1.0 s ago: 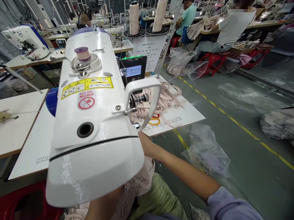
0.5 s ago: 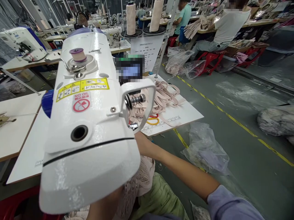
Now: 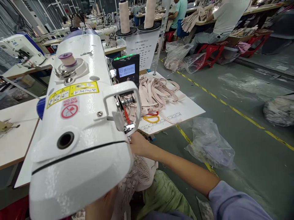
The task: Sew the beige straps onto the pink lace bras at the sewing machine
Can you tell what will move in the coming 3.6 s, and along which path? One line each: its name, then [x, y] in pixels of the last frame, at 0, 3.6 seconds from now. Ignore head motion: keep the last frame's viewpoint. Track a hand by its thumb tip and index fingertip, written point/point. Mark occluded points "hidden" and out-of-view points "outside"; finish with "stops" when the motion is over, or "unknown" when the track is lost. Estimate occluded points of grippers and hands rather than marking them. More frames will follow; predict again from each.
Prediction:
pink lace bra: [137, 177] [127, 184]
left hand: [116, 177]/[117, 170] [111, 178]/[112, 188]

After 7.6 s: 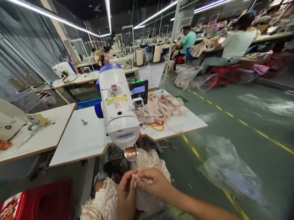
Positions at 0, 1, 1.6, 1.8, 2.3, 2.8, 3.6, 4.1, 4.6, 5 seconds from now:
pink lace bra: [148, 183] [148, 175] [149, 178] [149, 180] [147, 177] [144, 168] [142, 168] [148, 161] stops
beige strap: [143, 180] [149, 163] [149, 171] [149, 172] [147, 169] [136, 154] hidden hidden hidden hidden
left hand: [134, 179]/[137, 176] [138, 175]/[140, 174] [139, 178]/[141, 178] [140, 178]/[142, 177] [139, 170]/[140, 175] [125, 163]/[132, 156] [127, 162]/[132, 153] [128, 160]/[132, 152] stops
right hand: [136, 185]/[135, 187] [144, 163]/[143, 167] [145, 174]/[145, 179] [146, 176]/[145, 180] [143, 168]/[141, 170] [137, 152]/[139, 154] [141, 156]/[137, 146] [138, 147]/[131, 142] stops

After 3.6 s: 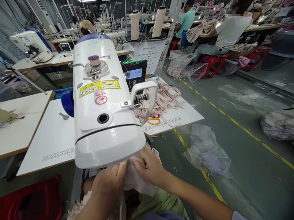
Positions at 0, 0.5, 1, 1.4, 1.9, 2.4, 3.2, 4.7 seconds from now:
pink lace bra: [137, 178] [145, 169] [147, 168] [147, 167] [146, 166] [143, 165] outside [147, 185]
beige strap: hidden hidden hidden hidden hidden hidden [103, 181] [128, 174]
left hand: [118, 170]/[125, 158] [118, 168]/[124, 157] [118, 168]/[125, 160] [120, 168]/[124, 159] [119, 169]/[123, 159] [118, 172]/[117, 162] [93, 199]/[100, 196] [128, 182]/[129, 190]
right hand: [135, 161]/[130, 149] [131, 150]/[123, 145] [131, 149]/[123, 145] [132, 149]/[123, 145] [132, 150]/[123, 146] [133, 151]/[126, 140] [103, 189]/[100, 178] [152, 117]/[150, 116]

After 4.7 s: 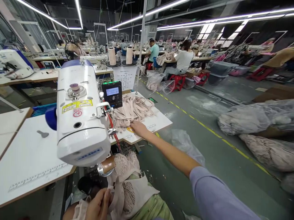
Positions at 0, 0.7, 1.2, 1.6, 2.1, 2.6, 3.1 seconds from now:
pink lace bra: [129, 189] [118, 197] [115, 203] [113, 203] [113, 202] [123, 196] [126, 194]
red and yellow scissors: [130, 128] [133, 192] [125, 193] [122, 199] [124, 195] [131, 131] [136, 132]
beige strap: [110, 182] [106, 186] [103, 191] [102, 194] [100, 191] [107, 185] [123, 177]
left hand: [110, 190]/[112, 199] [102, 189]/[109, 191] [101, 190]/[104, 201] [101, 191]/[105, 199] [99, 190]/[103, 200] [97, 188]/[102, 185] [120, 186]/[121, 198]
right hand: [133, 127]/[131, 126] [141, 201]/[134, 188] [132, 198]/[126, 190] [128, 211]/[121, 194] [129, 201]/[123, 190] [135, 134]/[133, 130] [123, 178]/[116, 180]

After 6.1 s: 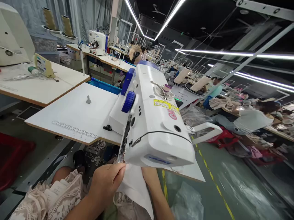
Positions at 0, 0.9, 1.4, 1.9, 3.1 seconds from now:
pink lace bra: [133, 191] [133, 196] [123, 204] [123, 204] hidden
beige strap: hidden outside [124, 208] [108, 189] hidden
left hand: [122, 169]/[125, 168] [125, 201]/[126, 201] unknown
right hand: [138, 158]/[133, 156] outside [131, 214]/[129, 200] [140, 214]/outside [157, 151]/[153, 153]

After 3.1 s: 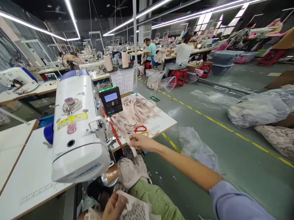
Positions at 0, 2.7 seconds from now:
right hand: [127, 142]/[129, 144] [111, 156]/[113, 160]

